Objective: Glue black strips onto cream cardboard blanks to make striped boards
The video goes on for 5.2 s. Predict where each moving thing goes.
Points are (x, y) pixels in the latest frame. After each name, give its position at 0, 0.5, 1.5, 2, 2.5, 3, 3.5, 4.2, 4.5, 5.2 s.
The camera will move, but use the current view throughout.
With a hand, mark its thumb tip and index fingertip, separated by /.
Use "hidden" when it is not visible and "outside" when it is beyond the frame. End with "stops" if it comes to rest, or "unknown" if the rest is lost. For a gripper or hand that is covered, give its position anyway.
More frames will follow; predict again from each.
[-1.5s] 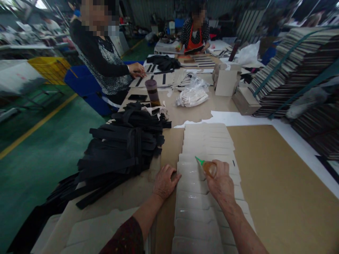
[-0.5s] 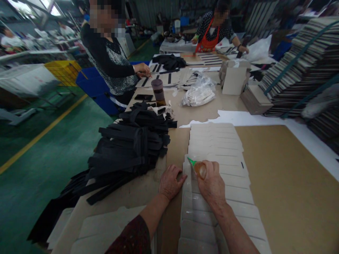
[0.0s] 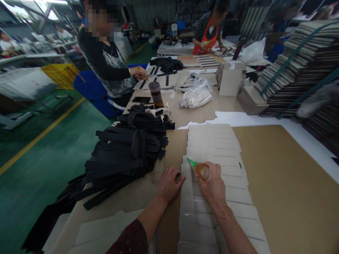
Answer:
glue bottle with green nozzle: (201, 170) (201, 158) (215, 159) (220, 160) (221, 160) (232, 161) (248, 163) (244, 164) (252, 160) (245, 154)
right hand: (199, 173)/(203, 165) (200, 161)/(205, 154) (212, 161)/(217, 155) (219, 163)/(223, 157) (222, 163)/(226, 157) (231, 164)/(236, 158) (246, 165)/(253, 162) (241, 166)/(248, 162) (246, 161)/(255, 158) (241, 156)/(250, 152)

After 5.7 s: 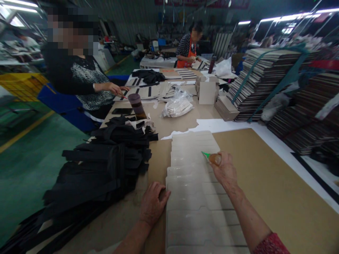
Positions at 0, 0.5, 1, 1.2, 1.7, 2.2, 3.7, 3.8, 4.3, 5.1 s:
glue bottle with green nozzle: (214, 159) (207, 158) (199, 159) (196, 160) (187, 160) (186, 161) (187, 154) (185, 155) (189, 155) (200, 154)
left hand: (168, 191)/(165, 191) (162, 188)/(165, 191) (169, 162)/(173, 160) (169, 163)/(173, 161) (173, 165)/(173, 162) stops
right hand: (213, 162)/(218, 155) (205, 161)/(211, 154) (198, 162)/(202, 155) (194, 162)/(198, 155) (186, 163)/(188, 156) (185, 163)/(188, 155) (185, 157)/(189, 150) (184, 157)/(188, 150) (188, 158)/(192, 151) (199, 156)/(204, 152)

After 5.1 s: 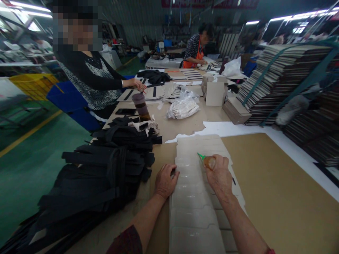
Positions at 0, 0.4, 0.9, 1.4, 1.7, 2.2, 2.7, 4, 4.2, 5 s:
glue bottle with green nozzle: (209, 162) (215, 161) (223, 161) (235, 162) (236, 162) (236, 162) (237, 155) (214, 152) (213, 151) (195, 152)
right hand: (208, 164)/(213, 159) (214, 164)/(220, 158) (221, 164)/(227, 159) (231, 164)/(239, 160) (233, 165)/(240, 161) (232, 166)/(239, 161) (233, 155)/(240, 153) (213, 154)/(218, 149) (210, 154)/(216, 148) (194, 154)/(198, 148)

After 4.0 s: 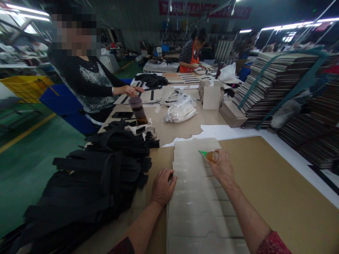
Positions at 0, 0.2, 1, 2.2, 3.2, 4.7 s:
glue bottle with green nozzle: (212, 156) (211, 155) (193, 156) (187, 152) (201, 151) (217, 149)
right hand: (212, 158)/(216, 153) (209, 159)/(214, 152) (192, 159)/(196, 152) (185, 154)/(190, 148) (199, 152)/(206, 147) (214, 151)/(220, 146)

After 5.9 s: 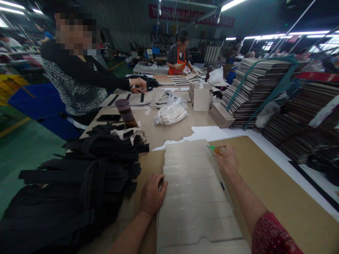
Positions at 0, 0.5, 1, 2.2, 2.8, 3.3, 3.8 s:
glue bottle with green nozzle: (219, 150) (217, 147) (215, 145) (202, 144) (195, 146) (184, 148) (178, 148)

